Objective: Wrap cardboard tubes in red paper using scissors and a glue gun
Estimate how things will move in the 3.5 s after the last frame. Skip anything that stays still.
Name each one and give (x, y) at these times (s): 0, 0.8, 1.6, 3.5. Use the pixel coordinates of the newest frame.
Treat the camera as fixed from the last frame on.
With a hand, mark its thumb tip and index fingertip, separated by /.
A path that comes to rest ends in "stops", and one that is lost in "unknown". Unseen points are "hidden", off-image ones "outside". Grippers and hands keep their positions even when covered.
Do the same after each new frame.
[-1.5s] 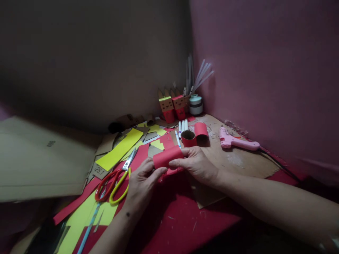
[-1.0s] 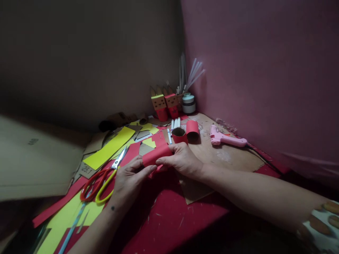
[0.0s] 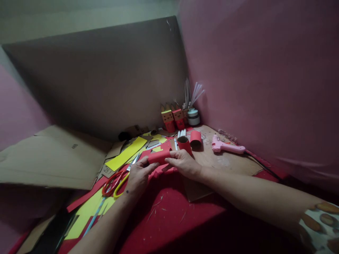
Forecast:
scissors with red and yellow handles: (121, 178) (121, 178) (121, 178) (131, 190)
left hand: (160, 162)/(160, 155) (143, 152)/(152, 151) (146, 155)/(152, 151) (131, 190)/(137, 172)
right hand: (162, 161)/(157, 160) (169, 153)/(167, 150) (167, 156)/(167, 152) (170, 155)/(171, 150)

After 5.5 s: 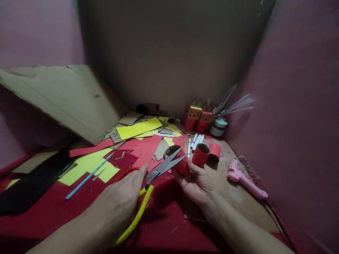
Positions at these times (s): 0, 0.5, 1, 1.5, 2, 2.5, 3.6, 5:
red paper-wrapped cardboard tube: (177, 160) (177, 161) (177, 160) (174, 165) (168, 165) (183, 171) (177, 163) (187, 166)
scissors with red and yellow handles: (146, 183) (145, 184) (142, 169) (139, 154) (143, 159) (158, 171) (155, 146) hidden
right hand: (186, 160)/(187, 155) (185, 162)/(188, 158) (187, 160)/(188, 156) (180, 169)/(175, 164) (180, 181)/(173, 173) (165, 189)/(178, 156) (168, 174)/(169, 157) (178, 173)/(182, 162)

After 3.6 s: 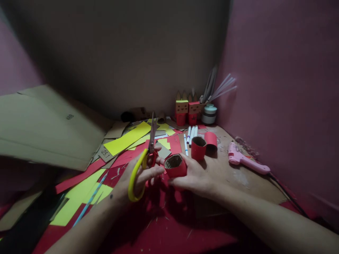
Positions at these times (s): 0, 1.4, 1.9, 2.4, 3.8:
red paper-wrapped cardboard tube: (175, 167) (186, 166) (187, 165) (184, 165) (178, 170)
scissors with red and yellow handles: (147, 157) hidden hidden hidden (150, 164)
right hand: (168, 182)/(166, 163) (179, 177)/(180, 163) (179, 174)/(178, 159) (176, 180)/(178, 163) (169, 192)/(167, 166)

